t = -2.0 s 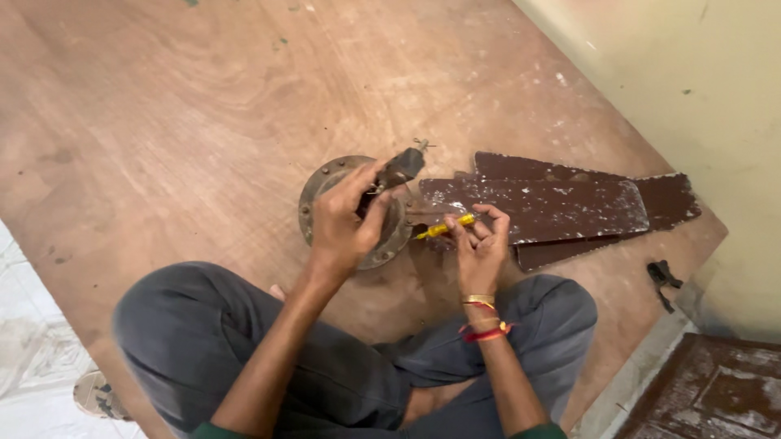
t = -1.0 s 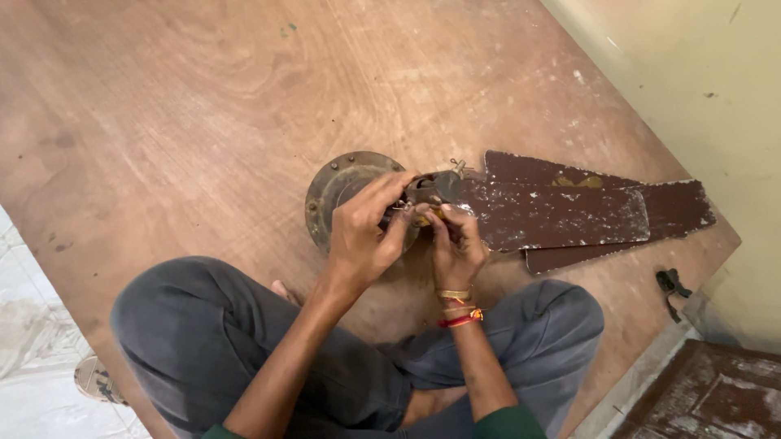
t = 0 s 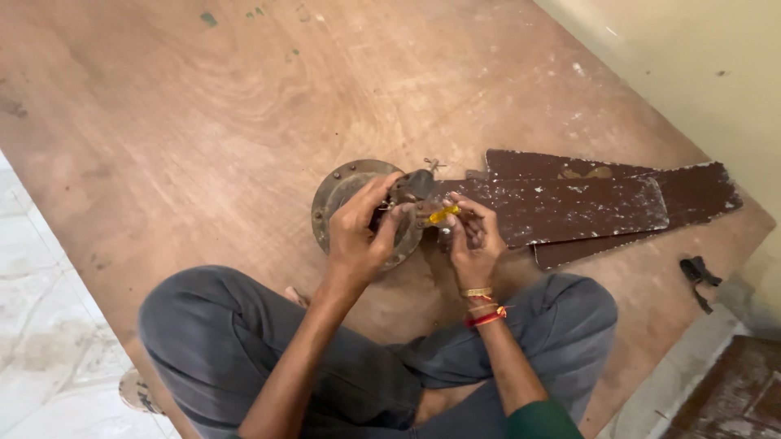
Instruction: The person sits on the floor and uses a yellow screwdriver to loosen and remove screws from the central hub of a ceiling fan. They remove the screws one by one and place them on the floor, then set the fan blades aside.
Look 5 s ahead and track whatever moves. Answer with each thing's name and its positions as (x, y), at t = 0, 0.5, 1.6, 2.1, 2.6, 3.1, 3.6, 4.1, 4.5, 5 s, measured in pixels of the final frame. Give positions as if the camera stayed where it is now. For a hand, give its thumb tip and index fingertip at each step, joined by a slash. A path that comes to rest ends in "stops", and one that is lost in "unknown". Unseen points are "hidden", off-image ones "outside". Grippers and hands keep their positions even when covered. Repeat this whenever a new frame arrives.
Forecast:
yellow screwdriver: (441, 216) (440, 218) (434, 208) (439, 214) (435, 214) (446, 197) (444, 193) (444, 195) (443, 195) (434, 199)
right hand: (451, 217)/(462, 201) (446, 217)/(450, 205) (430, 214)/(436, 192) (443, 214)/(454, 196) (434, 218)/(440, 202) (455, 195)/(467, 178) (453, 193)/(464, 175) (453, 194)/(464, 177) (452, 194)/(464, 178) (427, 205)/(433, 194)

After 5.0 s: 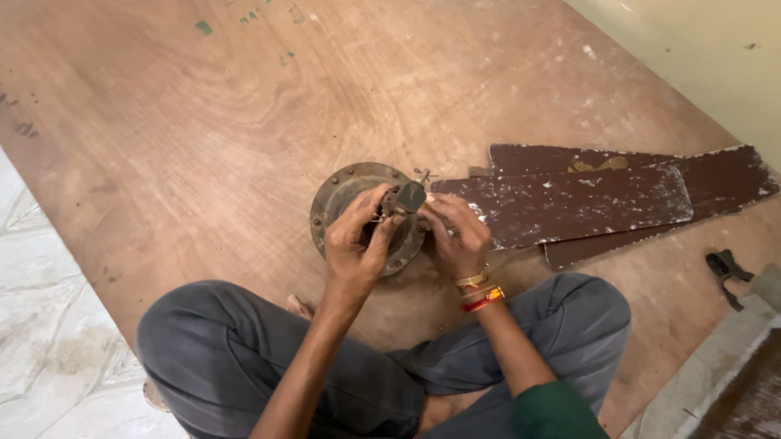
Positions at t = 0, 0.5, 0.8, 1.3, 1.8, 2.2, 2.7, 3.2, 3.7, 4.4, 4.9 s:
yellow screwdriver: (434, 204) (425, 208) (423, 208) (422, 207) stops
ceiling fan motor hub with downrod: (367, 219) (360, 224) (361, 224) (355, 224) (353, 226) stops
right hand: (426, 210)/(432, 199) (439, 201)/(440, 192) (433, 203)/(434, 194) (445, 201)/(446, 182) (435, 199)/(439, 180) (432, 201)/(441, 184) (439, 198)/(441, 181) (432, 203)/(440, 188) (430, 203)/(436, 192) (426, 202)/(437, 177) (428, 202)/(433, 181)

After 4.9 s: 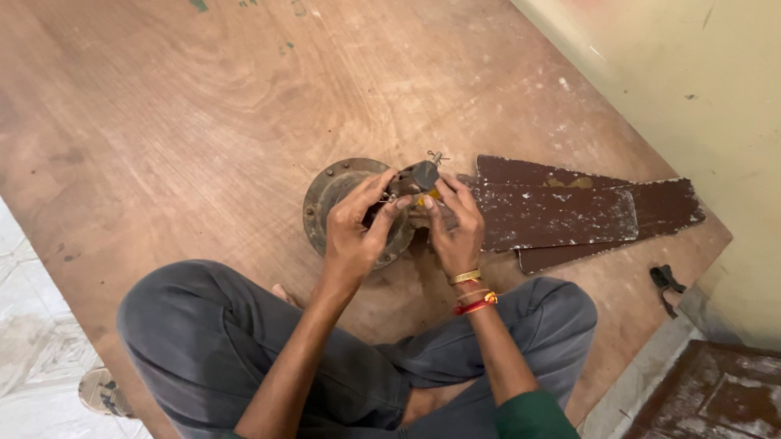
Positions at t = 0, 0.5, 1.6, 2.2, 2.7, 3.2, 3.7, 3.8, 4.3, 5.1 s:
yellow screwdriver: (427, 198) (448, 210) (437, 293) stops
ceiling fan motor hub with downrod: (359, 213) (359, 214) (374, 212) stops
right hand: (429, 199)/(437, 179) (469, 214)/(476, 196) (410, 222)/(421, 222) (413, 221)/(422, 219) (414, 223)/(422, 219) (414, 221)/(421, 217) (413, 222)/(423, 221) (416, 223)/(419, 217) (414, 223)/(419, 217) (420, 227)/(417, 215)

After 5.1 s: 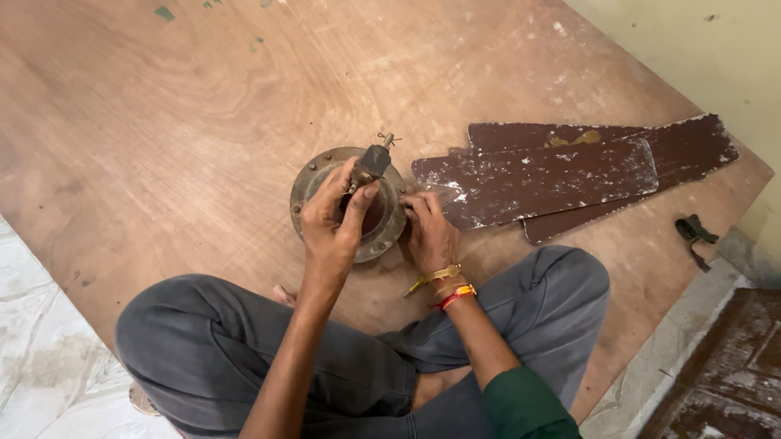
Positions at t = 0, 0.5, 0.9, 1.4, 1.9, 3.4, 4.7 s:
small metal screw: (403, 199) (403, 198) (402, 196) (454, 184) hidden hidden hidden
right hand: (408, 211)/(403, 200) (408, 209)/(403, 201) (404, 212)/(407, 192) (456, 187)/(455, 185) (398, 193)/(407, 189) (404, 191)/(405, 185) (404, 196)/(405, 190)

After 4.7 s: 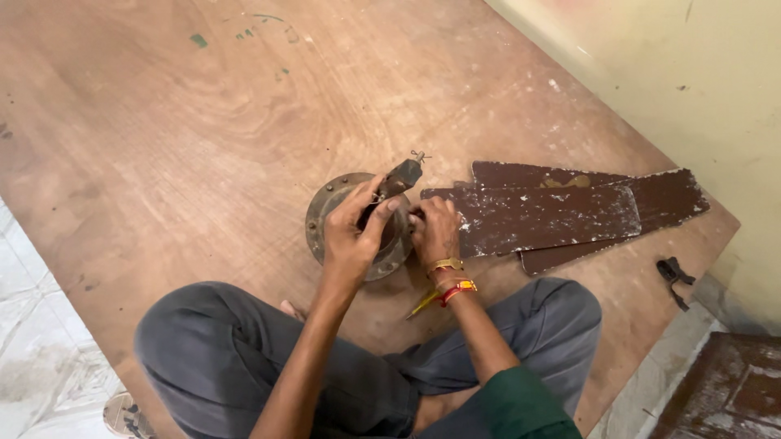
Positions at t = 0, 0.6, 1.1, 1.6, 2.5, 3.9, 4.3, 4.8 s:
brown fan blade: (532, 218) (532, 218) (532, 218) (532, 218) (534, 217) (586, 204) (584, 210) (580, 208)
ceiling fan motor hub with downrod: (360, 227) (359, 228) (357, 228) (358, 224) (364, 226) (368, 221) (383, 214) (385, 222)
small metal screw: (411, 218) (411, 217) (410, 217) (474, 235) hidden (487, 279) (487, 279) (479, 273)
right hand: (411, 219)/(412, 214) (413, 217)/(411, 210) (412, 214)/(413, 209) (483, 237)/(476, 231) (477, 271)/(476, 222) (532, 169)/(516, 166) (523, 200)/(518, 181) (485, 285)/(486, 272)

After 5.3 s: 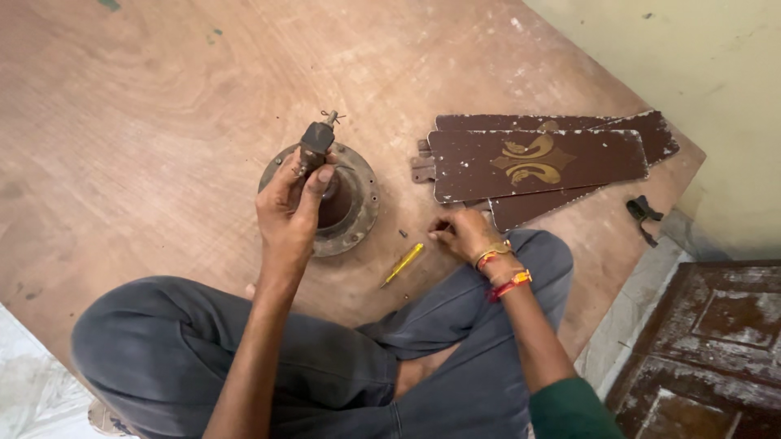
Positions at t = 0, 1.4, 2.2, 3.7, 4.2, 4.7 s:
small metal screw: (432, 233) (371, 196) stops
left hand: (327, 170)/(330, 155) (330, 172)/(321, 144) stops
right hand: (435, 237)/(436, 228) (386, 202)/(375, 193) (366, 185)/(382, 199) (370, 195)/(384, 193) (369, 195)/(382, 190) (368, 193)/(385, 207)

